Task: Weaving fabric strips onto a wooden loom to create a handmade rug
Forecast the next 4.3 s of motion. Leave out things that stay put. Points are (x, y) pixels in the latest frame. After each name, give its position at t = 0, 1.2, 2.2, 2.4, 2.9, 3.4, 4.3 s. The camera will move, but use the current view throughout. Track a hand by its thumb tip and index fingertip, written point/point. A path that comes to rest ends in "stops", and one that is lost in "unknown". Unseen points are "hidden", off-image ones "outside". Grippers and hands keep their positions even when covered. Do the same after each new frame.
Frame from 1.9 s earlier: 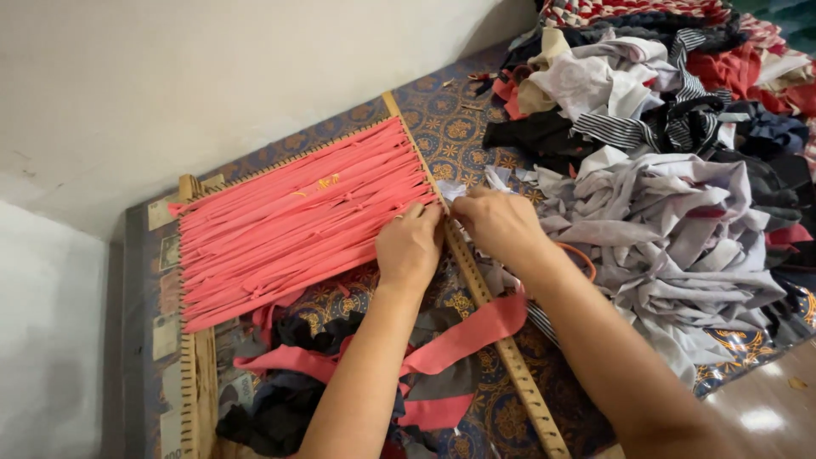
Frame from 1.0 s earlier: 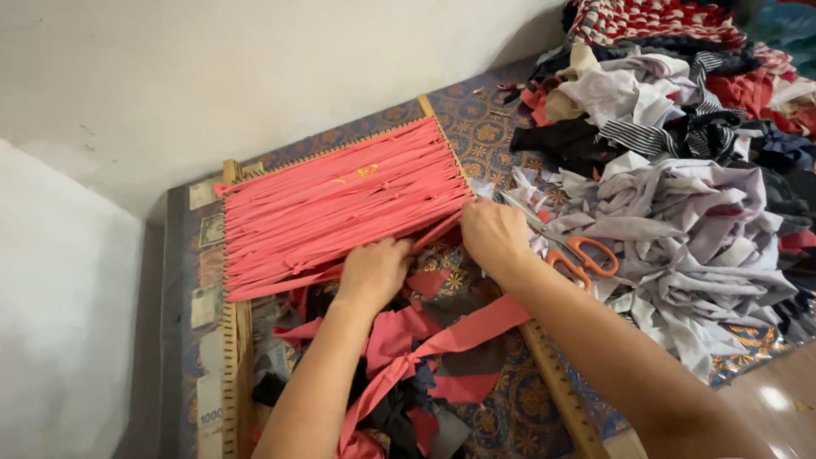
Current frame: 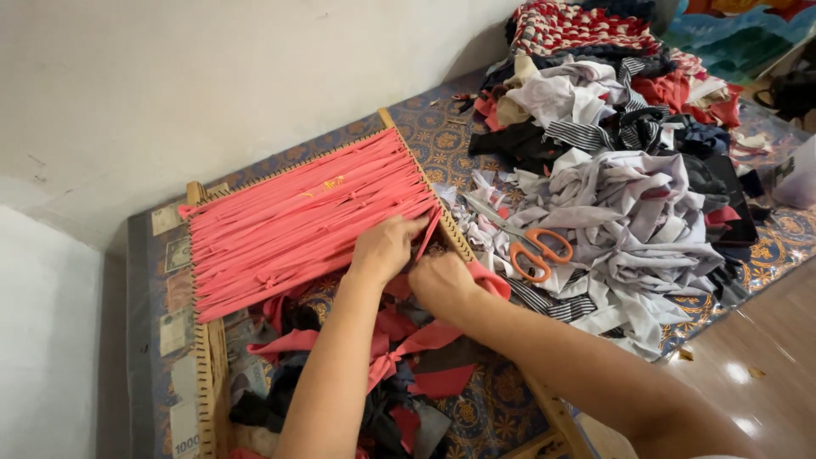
long coral-pink fabric strip: (427, 339) (375, 411) (404, 364) (404, 341) (409, 325) (415, 343) (423, 341)
left hand: (405, 234)/(429, 224) (246, 351)/(255, 340) (163, 344)/(165, 331) (173, 347)/(175, 340) (173, 336)/(177, 329) (177, 350)/(183, 342) (185, 351)/(188, 345)
right hand: (425, 276)/(426, 284) (437, 439)/(439, 448) (513, 364)/(508, 368) (502, 339)/(495, 339) (494, 326)/(489, 326) (497, 341)/(498, 345) (505, 339)/(502, 339)

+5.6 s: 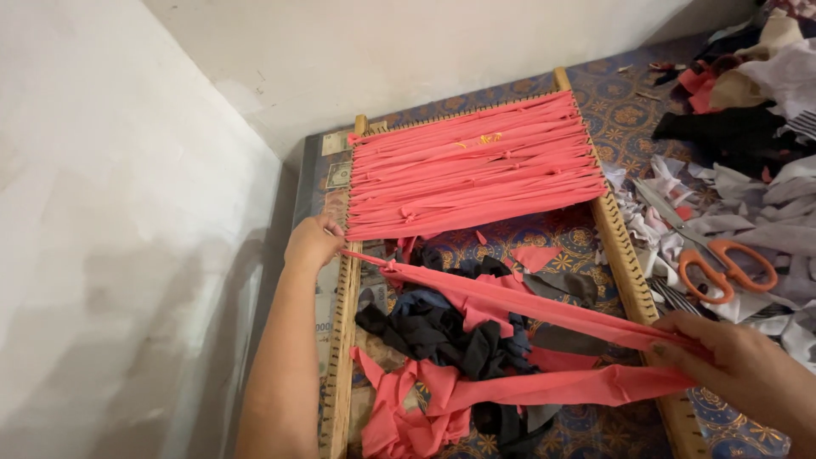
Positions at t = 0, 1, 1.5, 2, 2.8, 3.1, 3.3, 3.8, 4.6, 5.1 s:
long coral-pink fabric strip: (555, 312) (571, 288) (563, 285) (570, 262) (626, 286) (635, 286) (626, 285) (623, 286) (621, 288) (615, 297)
left hand: (337, 243)/(338, 243) (339, 238)/(339, 238) (339, 236)/(340, 231) (330, 228)/(331, 219) (619, 181)/(619, 176) (634, 175)/(634, 174) (624, 182)/(623, 175) (615, 189)/(615, 183) (621, 198)/(616, 195) (606, 199)/(615, 193)
right hand: (666, 350)/(660, 346) (691, 320)/(680, 319) (683, 321)/(672, 318) (706, 285)/(702, 280) (678, 186)/(670, 178) (651, 188)/(638, 157) (664, 180)/(651, 177) (640, 194)/(637, 183) (648, 200)/(647, 191) (628, 199)/(628, 207)

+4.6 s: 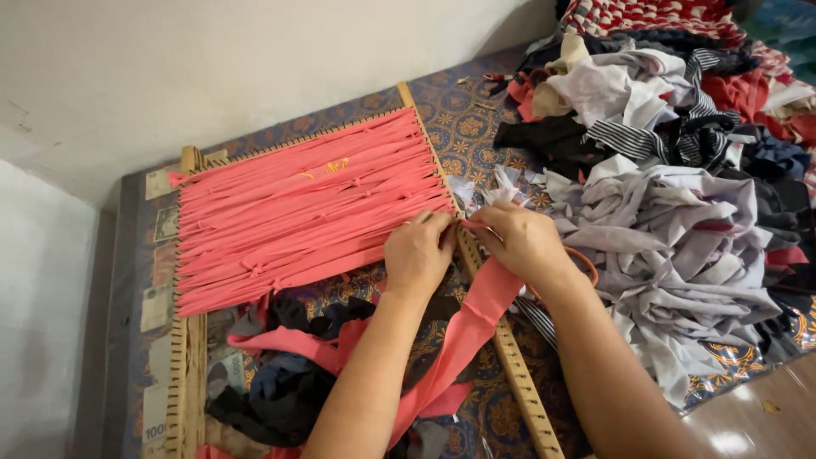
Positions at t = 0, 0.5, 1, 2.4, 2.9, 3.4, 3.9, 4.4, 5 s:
long coral-pink fabric strip: (472, 325) (467, 337) (442, 373) (415, 416) (350, 437) (262, 406) (219, 411) (263, 386) (272, 373)
left hand: (456, 233)/(451, 230) (443, 236)/(450, 229) (439, 236)/(451, 235) (264, 433)/(264, 429) (153, 412)/(159, 390) (169, 387)/(178, 392) (148, 362)/(152, 339) (155, 339)/(160, 332) (164, 339)/(169, 332)
right hand: (478, 234)/(477, 223) (460, 237)/(462, 242) (449, 288)/(444, 291) (564, 404)/(548, 399) (564, 414)/(532, 385) (308, 439)/(293, 389) (256, 453)/(247, 421) (320, 431)/(312, 395) (330, 418)/(327, 385)

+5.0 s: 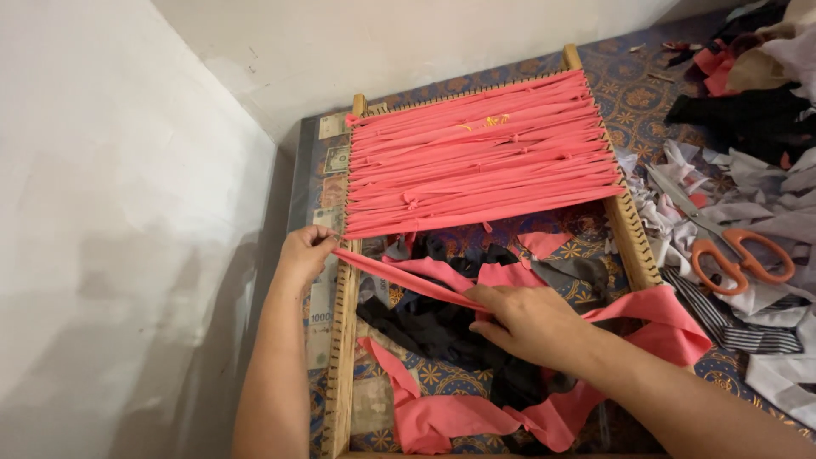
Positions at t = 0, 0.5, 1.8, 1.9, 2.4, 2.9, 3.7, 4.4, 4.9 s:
long coral-pink fabric strip: (421, 286) (456, 257) (679, 348) (692, 341) (683, 310) (674, 305) (671, 310) (667, 323) (650, 347)
left hand: (334, 242)/(336, 237) (339, 248)/(338, 247) (570, 233)/(575, 223) (622, 232)/(620, 225) (643, 198)/(644, 192) (650, 195)/(652, 184) (642, 202)/(640, 198) (632, 204)/(637, 195) (635, 203)/(651, 193)
right hand: (478, 329)/(476, 302) (517, 267)/(518, 262) (704, 263)/(704, 275) (702, 243)/(689, 250) (662, 197)/(659, 186) (668, 198)/(662, 189) (672, 205)/(671, 194) (656, 199)/(666, 193) (653, 223)/(641, 221)

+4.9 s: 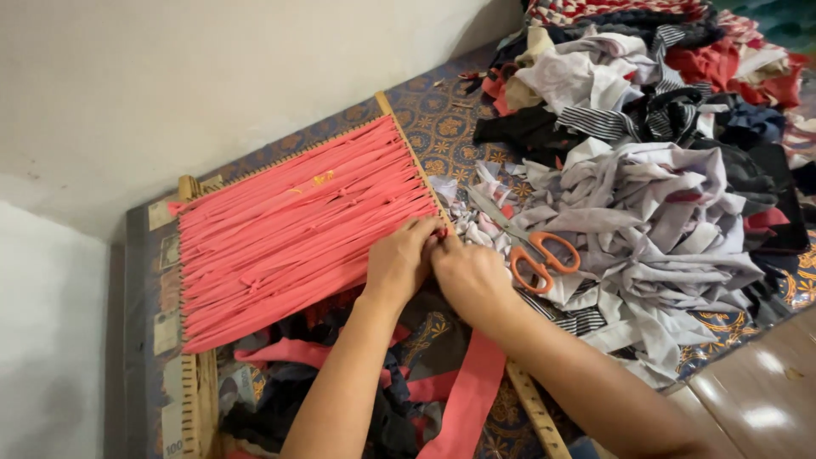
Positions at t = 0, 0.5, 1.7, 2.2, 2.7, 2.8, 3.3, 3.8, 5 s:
long coral-pink fabric strip: (478, 376) (470, 394) (373, 338) (313, 376) (251, 374) (250, 378) (235, 391) (239, 396) (261, 382)
left hand: (434, 243)/(444, 230) (434, 245)/(439, 240) (346, 388)/(324, 390) (270, 429)/(285, 427) (210, 415)/(219, 402) (210, 417)/(219, 404) (201, 421)/(214, 423) (207, 431)/(211, 427) (214, 416)/(220, 414)
right hand: (452, 257)/(444, 258) (429, 295)/(426, 293) outside (380, 369)/(378, 358) (304, 413)/(245, 375) outside outside/(185, 427) (182, 328)/(134, 226) (312, 410)/(302, 341)

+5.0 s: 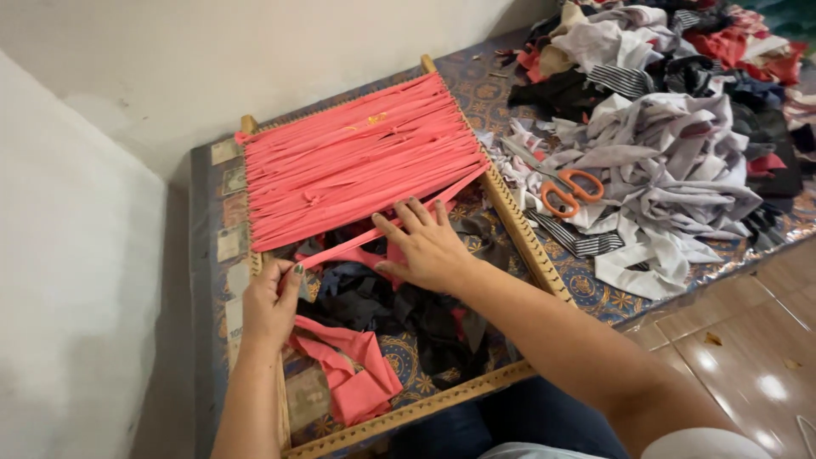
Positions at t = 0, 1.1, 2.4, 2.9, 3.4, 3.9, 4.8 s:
long coral-pink fabric strip: (334, 251) (333, 255) (314, 360) (391, 295) (428, 255) (314, 290) (326, 278)
left hand: (299, 269)/(299, 274) (305, 274)/(304, 280) (270, 253)/(277, 251) (264, 281)/(272, 274) (259, 252)/(261, 247) (271, 278)/(277, 263) (240, 261)/(241, 257)
right hand: (379, 268)/(373, 214) (383, 268)/(377, 222) (276, 341)/(275, 335) (493, 304)/(489, 316) (507, 233)/(487, 197) (330, 306)/(326, 305) (384, 294)/(374, 277)

